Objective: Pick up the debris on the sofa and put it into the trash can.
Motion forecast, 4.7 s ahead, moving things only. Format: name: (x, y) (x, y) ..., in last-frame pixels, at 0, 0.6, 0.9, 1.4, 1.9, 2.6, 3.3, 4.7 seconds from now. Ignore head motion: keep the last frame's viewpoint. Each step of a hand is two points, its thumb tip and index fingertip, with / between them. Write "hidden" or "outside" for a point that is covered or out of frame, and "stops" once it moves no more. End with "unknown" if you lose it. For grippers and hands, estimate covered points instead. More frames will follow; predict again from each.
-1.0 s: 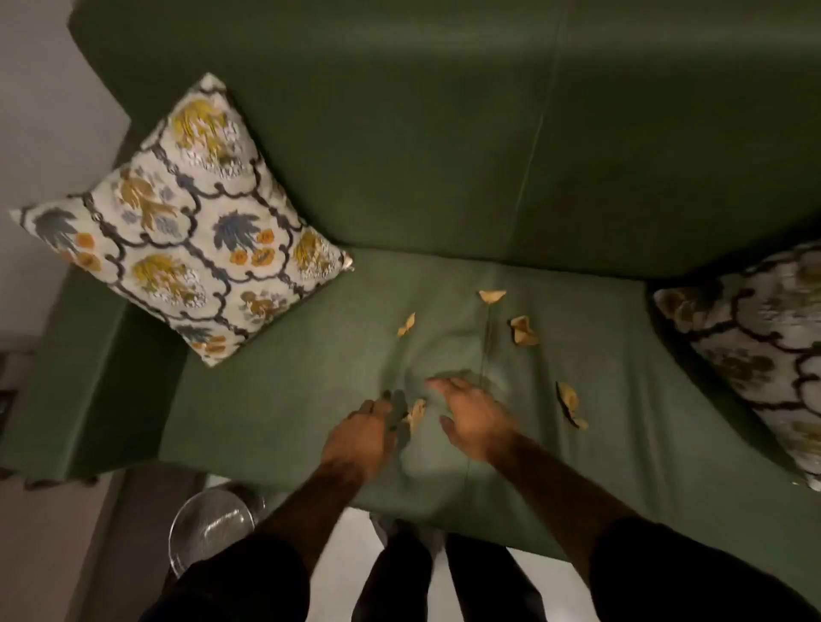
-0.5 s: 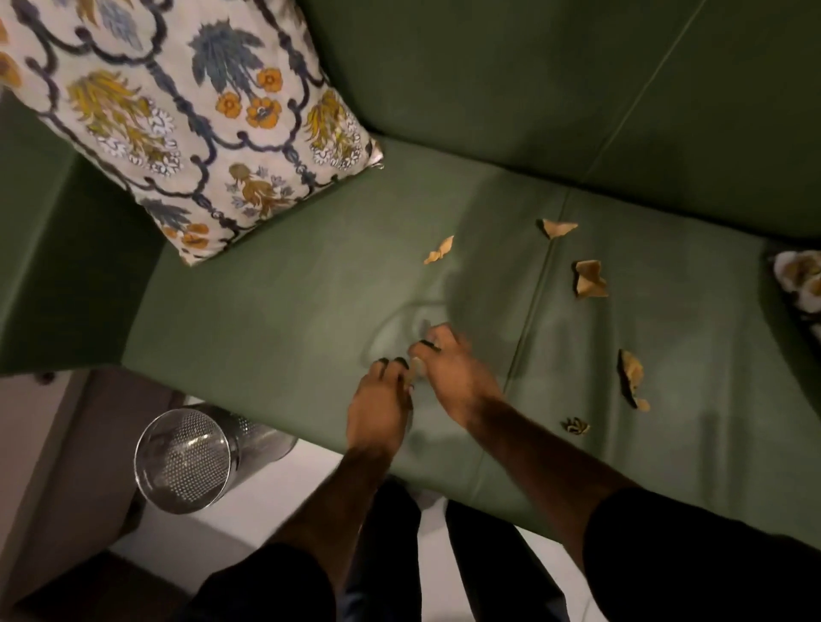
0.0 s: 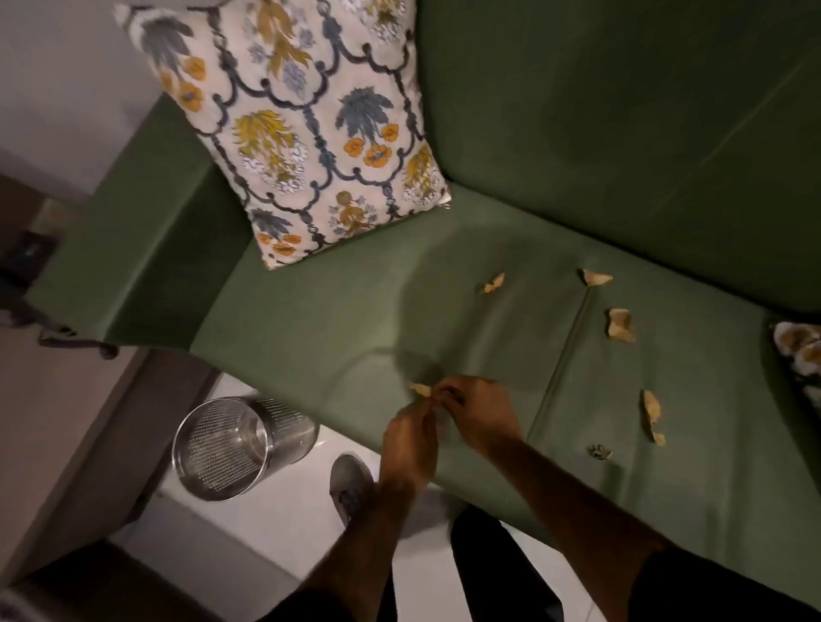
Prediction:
slender tan dried leaf scrap: (422, 390) (222, 416) (186, 455) (346, 375) (434, 363) hidden hidden hidden
small twisted tan leaf scrap: (494, 283) (494, 283) (494, 283) (494, 283) (481, 293) (250, 439) hidden hidden
left hand: (429, 411)/(442, 414) (206, 438)/(214, 424) (176, 459)/(172, 446) (341, 358)/(345, 354) (428, 349)/(435, 347) (242, 456)/(242, 444) (308, 410)/(321, 399) (208, 491)/(207, 491)
right hand: (440, 396)/(434, 398) (221, 437)/(217, 439) (173, 477)/(164, 454) (397, 326)/(389, 314) (488, 294)/(484, 285) (253, 445)/(255, 447) (402, 418)/(396, 408) (227, 472)/(230, 471)

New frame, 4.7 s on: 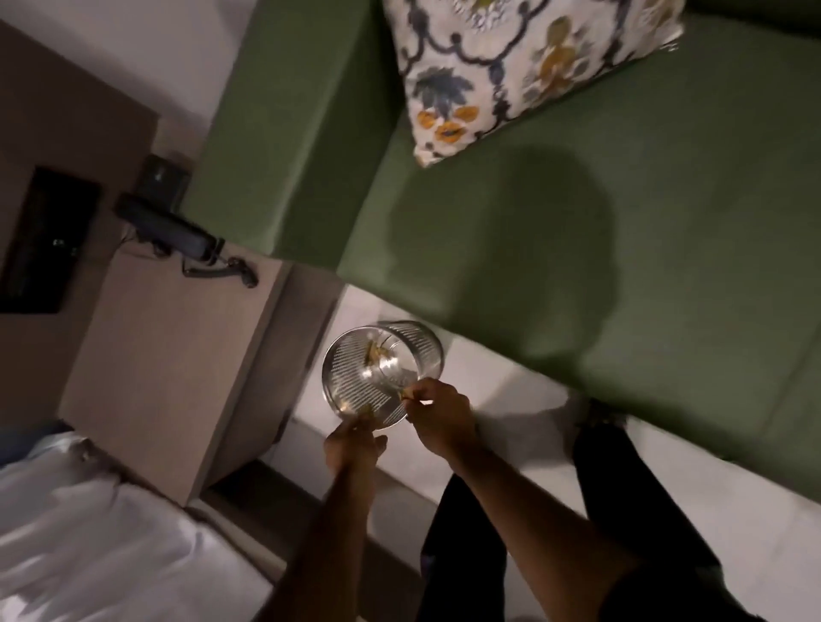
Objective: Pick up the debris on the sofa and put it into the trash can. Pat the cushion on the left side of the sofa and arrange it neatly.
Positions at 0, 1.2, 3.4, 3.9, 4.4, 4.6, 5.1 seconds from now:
floral patterned cushion: (520, 51) (520, 51) (520, 51) outside (687, 22) outside outside
left hand: (380, 422)/(376, 422) outside (446, 216)/(427, 205) outside outside outside outside
right hand: (404, 403)/(403, 401) outside unknown

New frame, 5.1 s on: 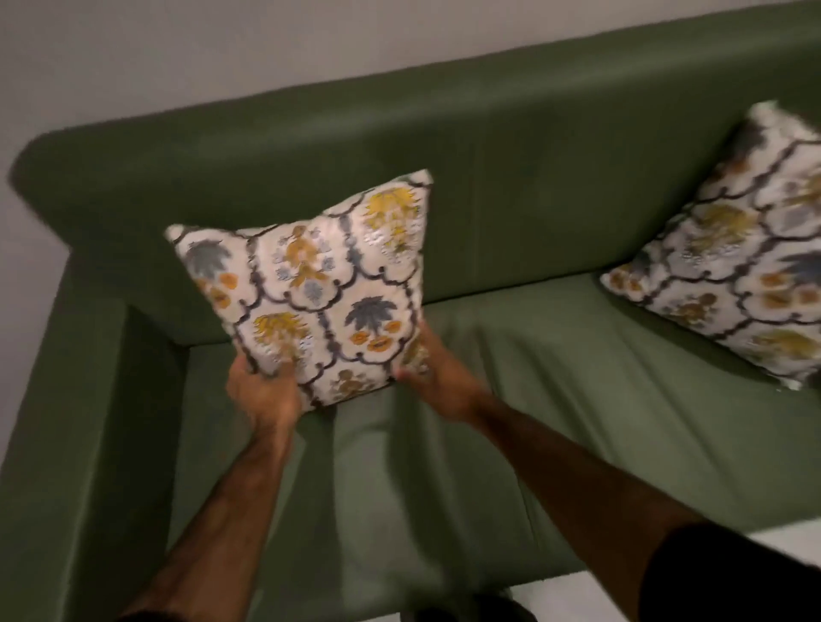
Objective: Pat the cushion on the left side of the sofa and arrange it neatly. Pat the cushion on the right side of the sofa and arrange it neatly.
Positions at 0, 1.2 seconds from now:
floral patterned cushion: (318, 295) (435, 267)
floral patterned cushion: (744, 250) outside
left hand: (291, 356)/(267, 350) (716, 229)/(666, 243)
right hand: (397, 371)/(417, 321) outside

